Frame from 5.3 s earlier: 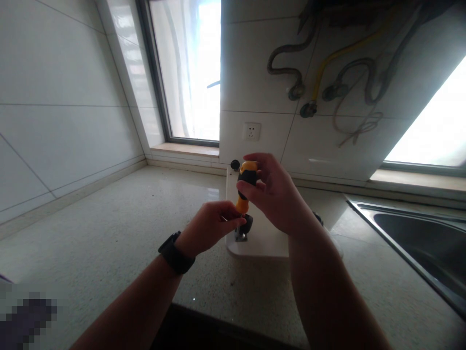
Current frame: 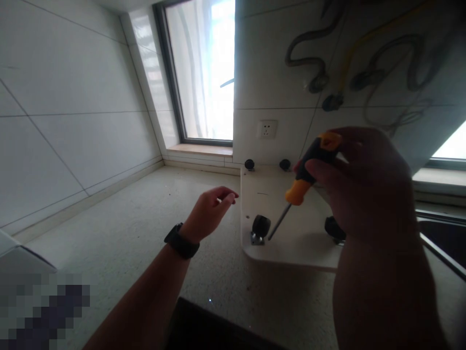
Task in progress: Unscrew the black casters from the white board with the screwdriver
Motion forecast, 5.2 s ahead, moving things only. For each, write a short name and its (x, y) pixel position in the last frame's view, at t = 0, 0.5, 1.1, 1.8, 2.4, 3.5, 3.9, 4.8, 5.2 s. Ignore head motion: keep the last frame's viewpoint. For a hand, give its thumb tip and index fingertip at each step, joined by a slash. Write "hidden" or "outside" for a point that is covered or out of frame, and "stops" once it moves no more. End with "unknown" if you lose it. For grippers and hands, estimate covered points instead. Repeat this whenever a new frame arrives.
left hand: (233, 196)/(238, 198) (272, 230)/(276, 221) (272, 234)/(277, 228) (267, 233)/(274, 226) (264, 227)/(272, 224) (272, 225)/(270, 227) (273, 225)/(268, 225) (271, 226)/(273, 224) (272, 228)/(266, 227)

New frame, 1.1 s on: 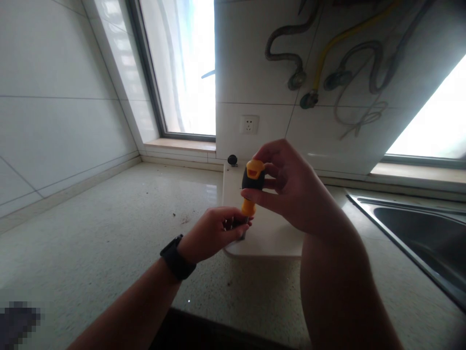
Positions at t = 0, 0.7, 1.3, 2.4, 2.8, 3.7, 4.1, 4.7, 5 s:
orange and black screwdriver: (251, 191) (262, 187) (254, 189) (253, 188) (250, 187) stops
left hand: (249, 228)/(254, 222) (245, 228)/(251, 221) (241, 222)/(250, 219) (249, 220)/(247, 221) (250, 220)/(246, 220) (248, 221)/(250, 218) (249, 223)/(244, 222) (251, 223)/(248, 217) (249, 218)/(254, 217)
right hand: (242, 196)/(258, 165) (245, 185)/(275, 160) (234, 185)/(262, 163) (241, 180)/(254, 163) (242, 183)/(243, 157) (232, 191)/(251, 166) (244, 190)/(236, 160) (242, 187)/(243, 165) (237, 183)/(239, 163)

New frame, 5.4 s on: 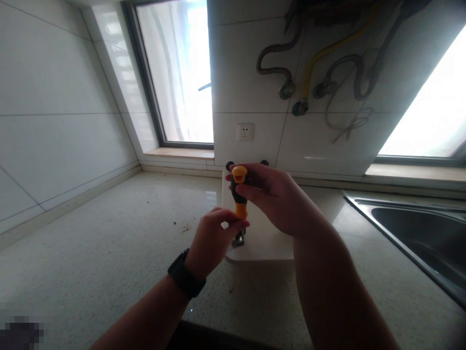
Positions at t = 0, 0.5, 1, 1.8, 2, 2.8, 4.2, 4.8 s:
orange and black screwdriver: (240, 195) (239, 196) (247, 194) (244, 194) (247, 195) (245, 195) (232, 193) (251, 185)
left hand: (248, 222)/(244, 225) (249, 222)/(241, 226) (248, 224)/(254, 222) (248, 225)/(240, 227) (252, 226)/(252, 221) (251, 224)/(241, 228) (249, 222)/(244, 222) (252, 220)/(255, 220)
right hand: (234, 189)/(231, 176) (229, 195)/(230, 173) (241, 180)/(243, 173) (236, 193)/(238, 169) (248, 192)/(238, 169) (226, 200)/(236, 177) (223, 207)/(231, 172) (250, 182)/(250, 154)

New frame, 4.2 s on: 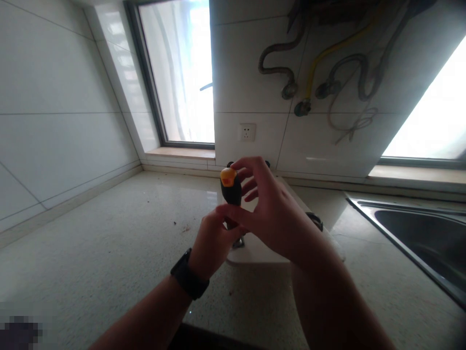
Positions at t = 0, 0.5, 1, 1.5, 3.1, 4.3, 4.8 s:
orange and black screwdriver: (232, 194) (251, 187) (286, 173) (292, 167) (314, 173) (256, 235) (352, 297)
white board with black casters: (262, 247) (262, 247) (262, 247) (262, 247) (262, 247) (263, 211) (281, 238)
small metal screw: hidden hidden (248, 233) (246, 222) (171, 225) stops
left hand: (249, 224)/(244, 223) (252, 222)/(256, 222) (249, 224)/(255, 214) (248, 228)/(249, 217) (169, 206)/(170, 204) (227, 248)/(232, 231) (264, 304)/(281, 287)
right hand: (223, 209)/(231, 173) (250, 184)/(251, 155) (295, 154)/(303, 135) (303, 150)/(318, 130) (320, 155)/(333, 122) (250, 248)/(242, 224) (334, 306)/(327, 282)

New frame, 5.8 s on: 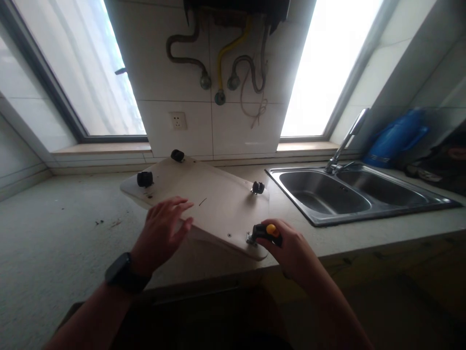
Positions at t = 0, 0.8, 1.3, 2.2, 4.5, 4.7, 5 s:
orange and black screwdriver: (272, 233) (258, 274) (257, 274) (257, 276) (281, 231) (282, 227) (279, 224)
white board with black casters: (205, 202) (204, 210) (201, 211) (201, 212) (186, 222) (187, 221) (182, 222)
left hand: (190, 220)/(194, 207) (205, 291)/(219, 265) (210, 294)/(217, 267) (228, 308)/(227, 254) unknown
right hand: (261, 239)/(262, 228) (236, 281)/(246, 268) (236, 281)/(244, 263) (234, 283)/(245, 269) (261, 239)/(263, 224) (261, 236)/(264, 222) (262, 232)/(264, 218)

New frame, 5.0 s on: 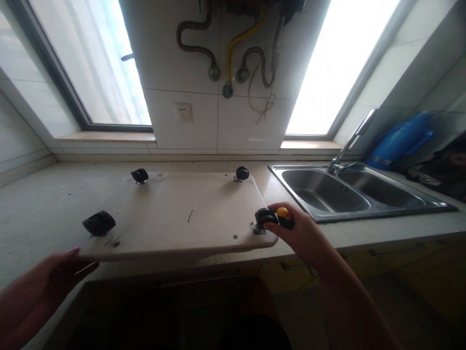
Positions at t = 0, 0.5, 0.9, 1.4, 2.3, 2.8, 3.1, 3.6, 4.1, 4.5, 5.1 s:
orange and black screwdriver: (285, 217) (356, 174) (264, 171) (260, 175) (258, 182) (262, 185) (261, 185) (257, 185) (264, 188) (261, 186) (258, 184)
right hand: (268, 223)/(270, 211) (357, 155)/(387, 130) (256, 160)/(260, 144) (253, 164)/(257, 151) (241, 166)/(262, 161) (253, 175)/(257, 159) (254, 171)/(250, 158) (250, 173)/(247, 151) (246, 178)/(267, 163) (250, 174)/(252, 156) (244, 171)/(246, 153)

